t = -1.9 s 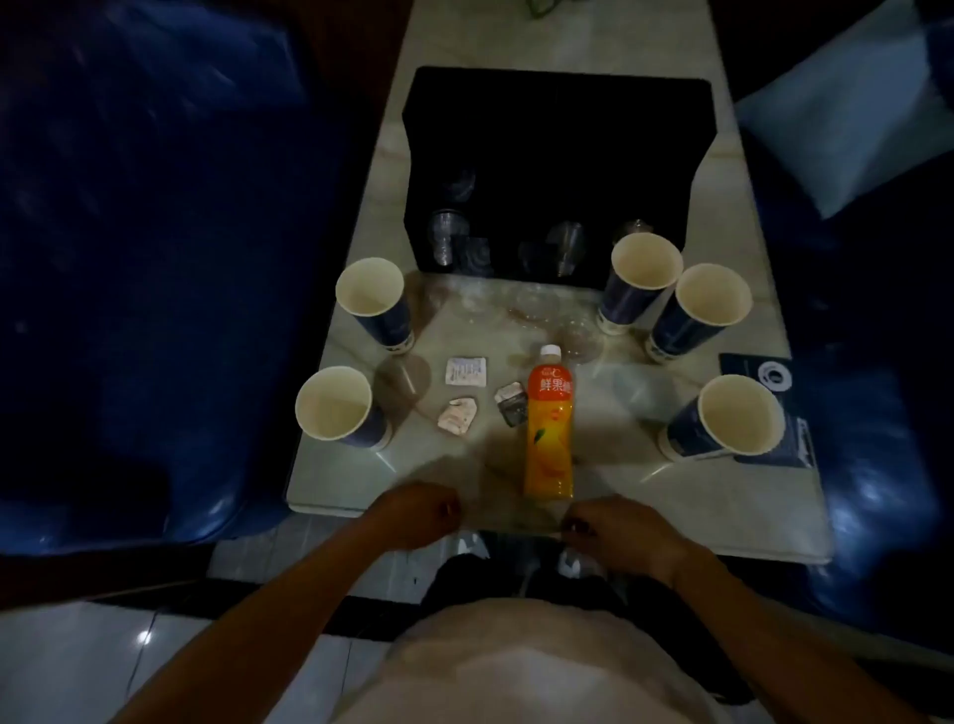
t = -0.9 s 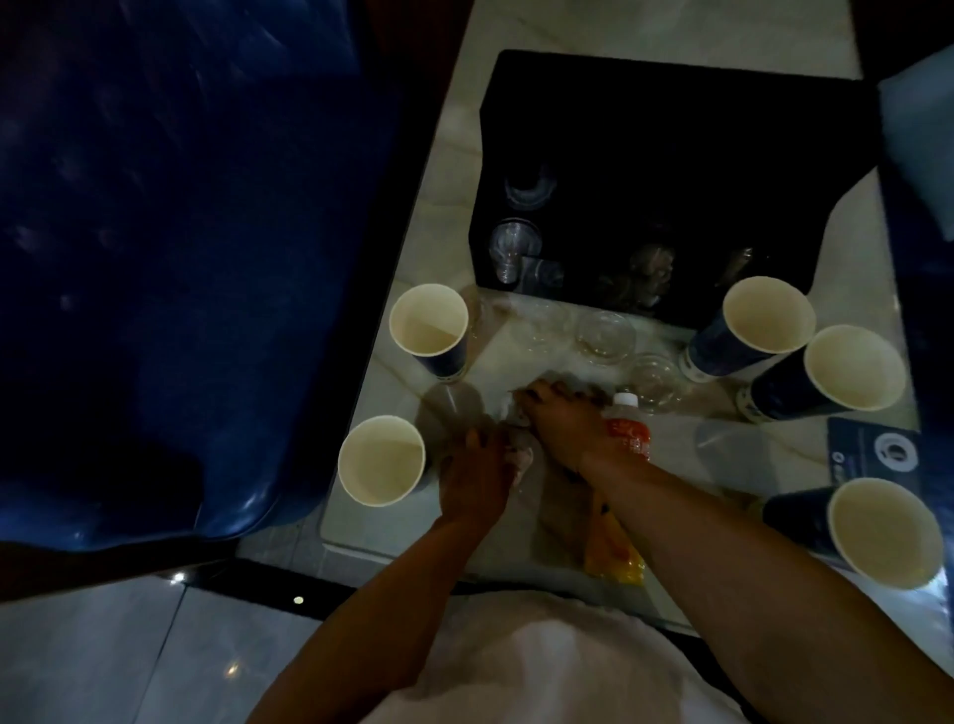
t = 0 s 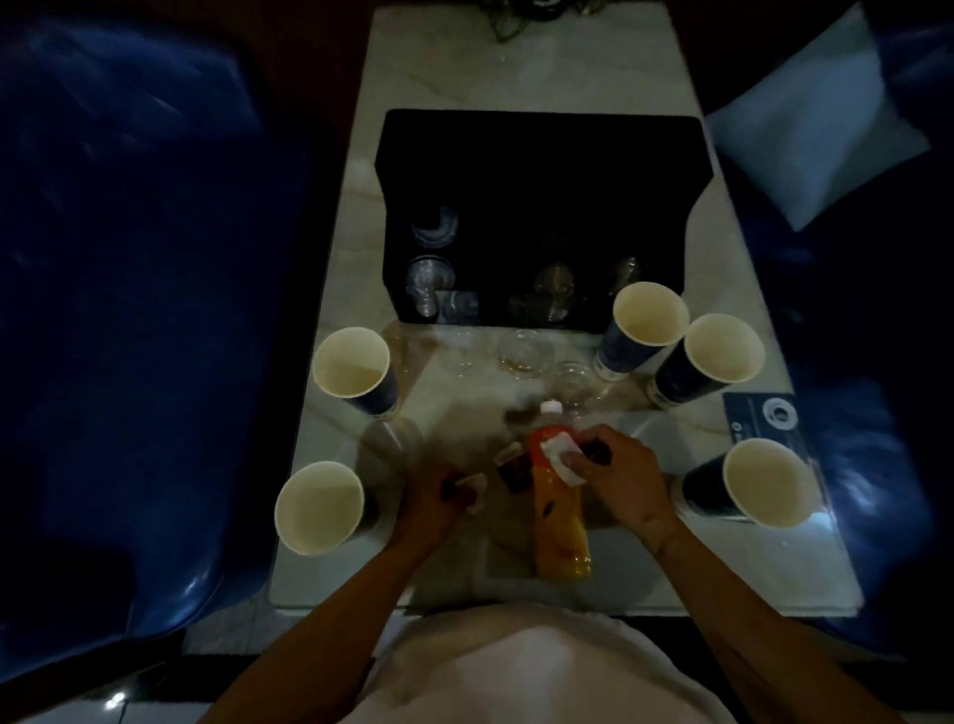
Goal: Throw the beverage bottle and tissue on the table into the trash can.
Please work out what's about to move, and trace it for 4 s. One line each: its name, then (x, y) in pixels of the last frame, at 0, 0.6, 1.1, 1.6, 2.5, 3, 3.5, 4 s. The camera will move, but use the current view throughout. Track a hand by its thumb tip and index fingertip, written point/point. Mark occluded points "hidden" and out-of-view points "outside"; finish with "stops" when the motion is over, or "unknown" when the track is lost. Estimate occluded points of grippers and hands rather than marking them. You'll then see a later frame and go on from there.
orange juice bottle: (558, 493) (553, 489) (550, 493) (590, 566) outside outside outside (701, 693)
crumpled white tissue: (471, 490) (509, 461) (505, 467) (514, 536) (756, 722) outside (724, 675) (719, 653)
flat white tissue packet: (563, 457) (556, 506) (544, 512) (586, 587) outside outside outside (715, 682)
small dark wrapper: (513, 467) (516, 469) (523, 502) (529, 535) hidden hidden hidden hidden
left hand: (477, 486)/(485, 487) (511, 468)/(502, 440) (513, 472)/(509, 474) (515, 545)/(513, 528) (743, 712)/(751, 696) (737, 723)/(750, 716) (710, 673)/(723, 664) (711, 652)/(713, 639)
right hand: (562, 458)/(568, 448) (552, 499)/(580, 472) (543, 500)/(556, 489) (590, 587)/(600, 567) outside outside outside (726, 680)/(727, 703)

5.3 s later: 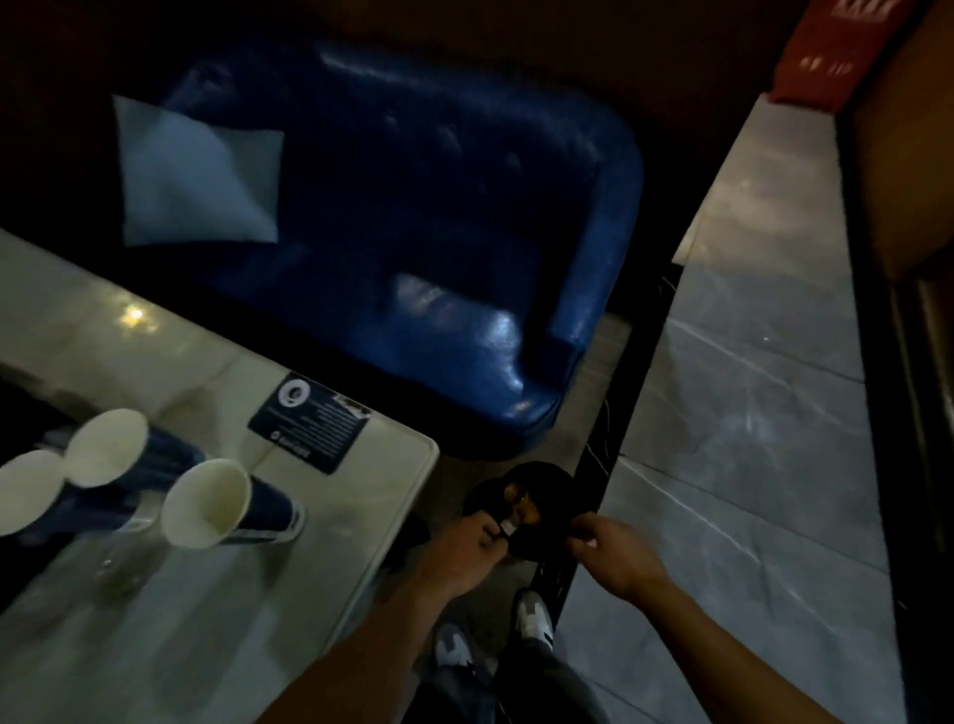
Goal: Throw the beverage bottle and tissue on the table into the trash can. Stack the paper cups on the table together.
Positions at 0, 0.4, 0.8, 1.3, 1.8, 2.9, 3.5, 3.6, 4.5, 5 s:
blue paper cup: outside outside outside outside outside outside outside outside (132, 616) (116, 638)
blue paper cup: (230, 506) (230, 506) (230, 506) (230, 506) (239, 536) (167, 600) (158, 623) (156, 617) (170, 605) (145, 633)
left hand: (505, 540)/(498, 537) (446, 584)/(443, 571) (334, 694)/(336, 674) outside outside outside outside outside (145, 621)/(96, 581) (28, 627)/(32, 582)
right hand: (568, 540)/(567, 525) (562, 574)/(552, 548) (456, 612)/(443, 585) (232, 722)/(220, 698) (122, 613)/(82, 561) (103, 695)/(57, 594) (84, 718)/(55, 625) (71, 718)/(38, 627) (115, 691)/(89, 601) (177, 604)/(141, 557)

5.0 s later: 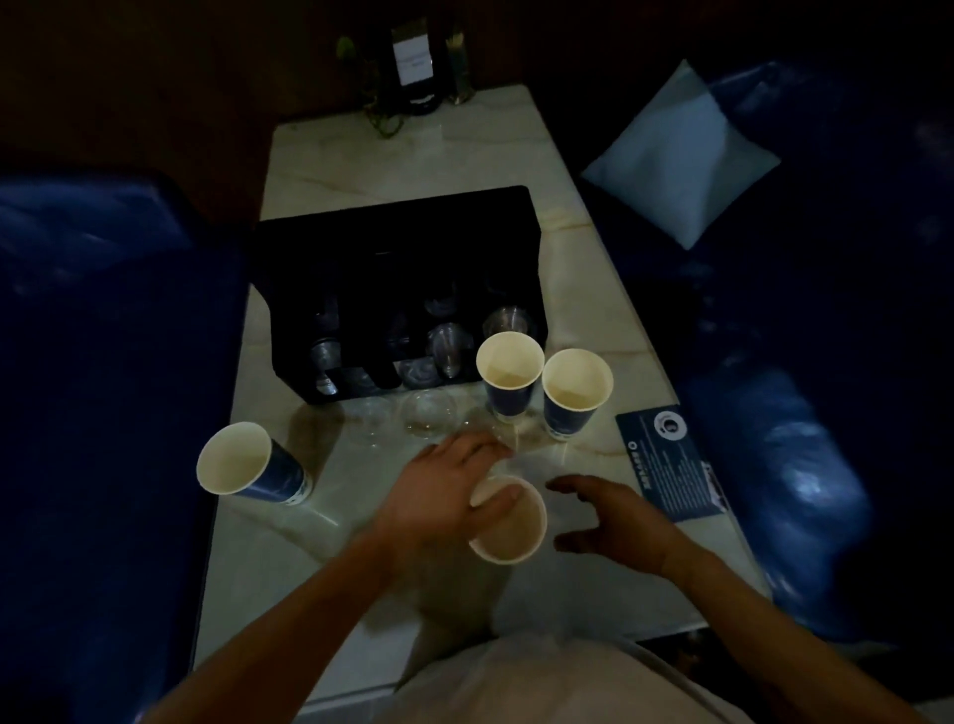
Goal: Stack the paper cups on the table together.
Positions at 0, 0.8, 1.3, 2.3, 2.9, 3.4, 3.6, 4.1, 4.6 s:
blue paper cup: (510, 373) (520, 369) (510, 374) (468, 455) (512, 505) (511, 524) (513, 524) (506, 523) hidden
blue paper cup: (574, 391) (567, 390) (580, 402) (590, 486) (591, 498) (590, 503) (591, 505) (590, 445) (513, 506)
left hand: (515, 491)/(507, 445) (525, 410)/(538, 337) (522, 401)/(527, 340) (472, 479)/(462, 391) (539, 560)/(536, 470) (540, 577)/(535, 490) (544, 584)/(533, 489) (533, 589)/(481, 468) (537, 584)/(491, 478)
right hand: (552, 543)/(544, 477) (546, 427)/(561, 345) (560, 430)/(578, 361) (567, 527)/(582, 448) (567, 540)/(582, 456) (566, 545)/(579, 462) (562, 545)/(578, 462) (563, 494)/(590, 379) (495, 566)/(484, 450)

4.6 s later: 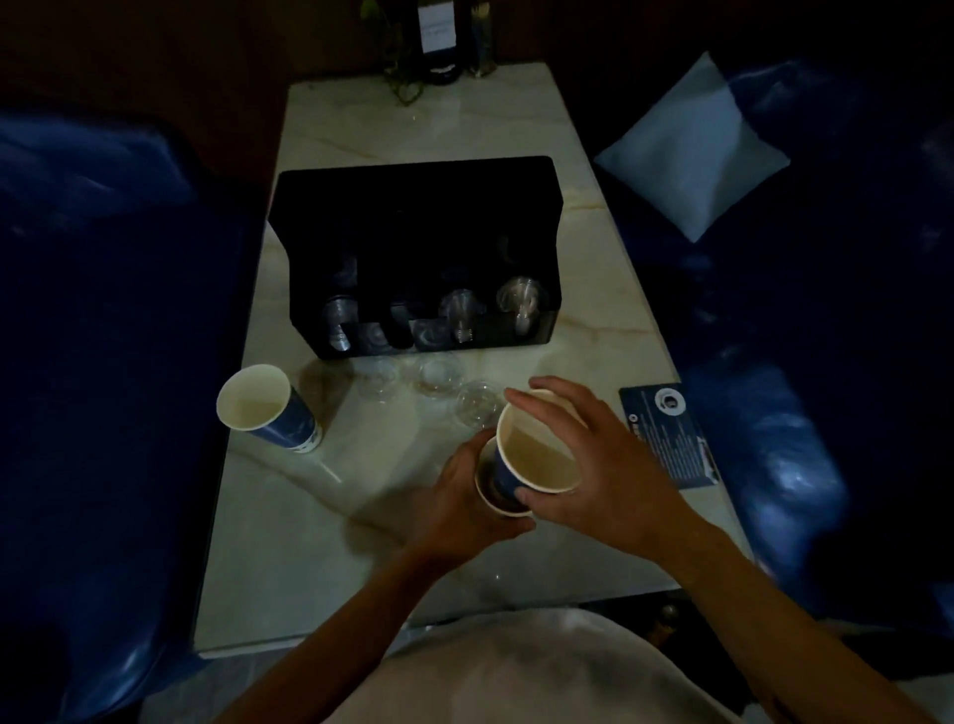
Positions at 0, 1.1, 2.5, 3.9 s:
blue paper cup: (532, 448) (507, 474) (487, 461) hidden
blue paper cup: (268, 408) (268, 408) (304, 410) (494, 455)
left hand: (545, 527)/(505, 429) (505, 524)/(487, 454) (317, 417)/(299, 358) (531, 494)/(512, 414)
right hand: (515, 498)/(511, 391) (488, 519)/(488, 431) (469, 514)/(495, 426) (479, 513)/(499, 421)

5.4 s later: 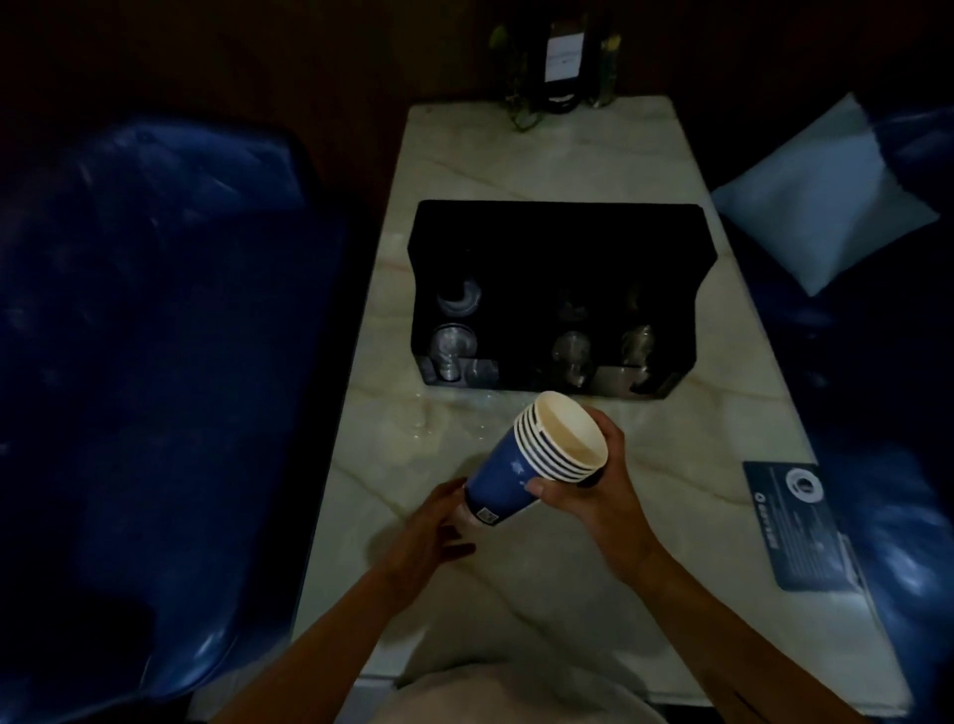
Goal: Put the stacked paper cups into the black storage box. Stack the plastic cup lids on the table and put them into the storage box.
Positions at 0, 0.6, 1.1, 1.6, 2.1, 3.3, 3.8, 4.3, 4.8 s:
blue paper cup: (517, 470) (452, 395) (372, 200) (413, 168) (448, 226) (460, 254) stops
blue paper cup: (563, 433) (527, 374) (458, 220) (449, 215) hidden hidden hidden hidden hidden
left hand: (464, 494)/(469, 484) (399, 409)/(397, 389) (316, 161)/(312, 136) (390, 117)/(380, 80) (454, 207)/(468, 165) (454, 273)/(470, 219) (419, 351)/(406, 314) (427, 443)/(421, 401) (424, 444)/(424, 394)
right hand: (531, 493)/(575, 417) (494, 424)/(525, 346) (519, 209)/(527, 185) (509, 221)/(521, 196) (512, 223)/(518, 192) (513, 222)/(521, 194) (517, 339)/(522, 320) (486, 443)/(490, 407) (471, 438)/(462, 393)

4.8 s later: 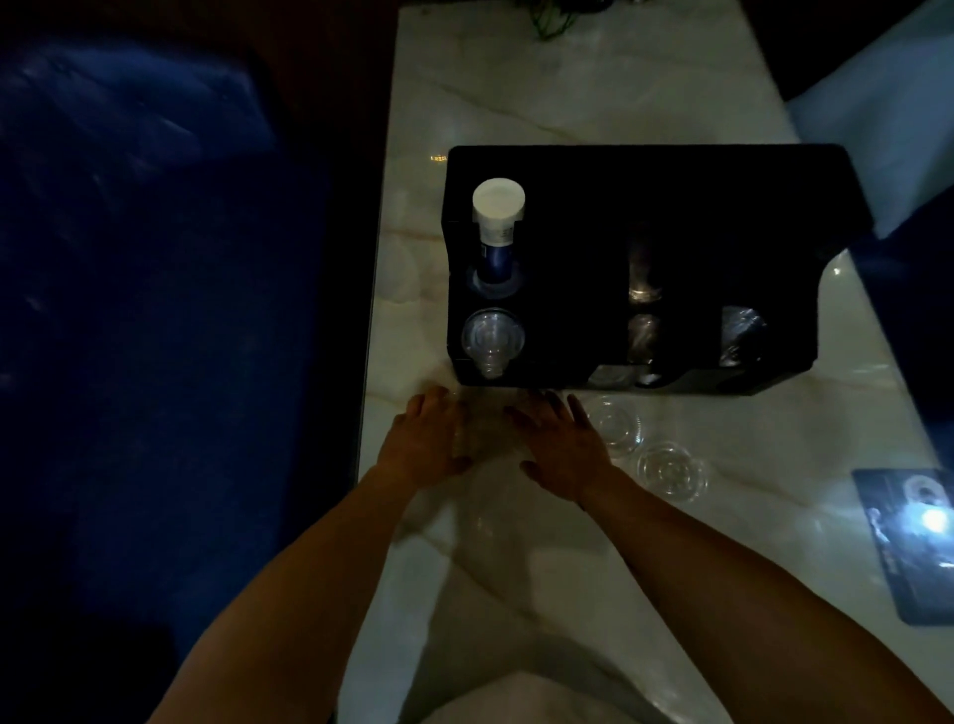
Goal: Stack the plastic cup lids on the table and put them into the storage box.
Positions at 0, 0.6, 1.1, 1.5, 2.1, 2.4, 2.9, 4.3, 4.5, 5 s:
clear plastic cup lid: (671, 472) (671, 472) (671, 472) (671, 472) (676, 475) (676, 474) (652, 498) (649, 509) stops
clear plastic cup lid: (610, 425) (610, 425) (610, 425) (610, 425) (618, 426) (621, 430) (592, 459) (612, 494) (643, 507) (655, 507)
clear plastic cup lid: (532, 418) (525, 457) (590, 502) (667, 489) (684, 472) (683, 471) (657, 495) (649, 507) stops
clear plastic cup lid: (447, 417) (456, 439) (499, 473) (589, 439) (635, 424) (638, 428) (611, 456) (638, 498) (673, 510) (688, 509)
left hand: (467, 465)/(460, 402) (478, 471)/(456, 418) (517, 494)/(496, 441) (591, 473)/(590, 418) (627, 463)/(627, 416) (627, 461)/(623, 413) (610, 485)/(585, 444) (614, 534)/(605, 471) (642, 549)/(642, 483) (652, 553)/(661, 490)
right hand: (524, 456)/(508, 401) (521, 505)/(509, 447) (562, 536)/(572, 466) (628, 509)/(663, 452) (642, 499)/(673, 442) (641, 502)/(674, 444) (632, 531)/(657, 470) (664, 566)/(707, 521) stops

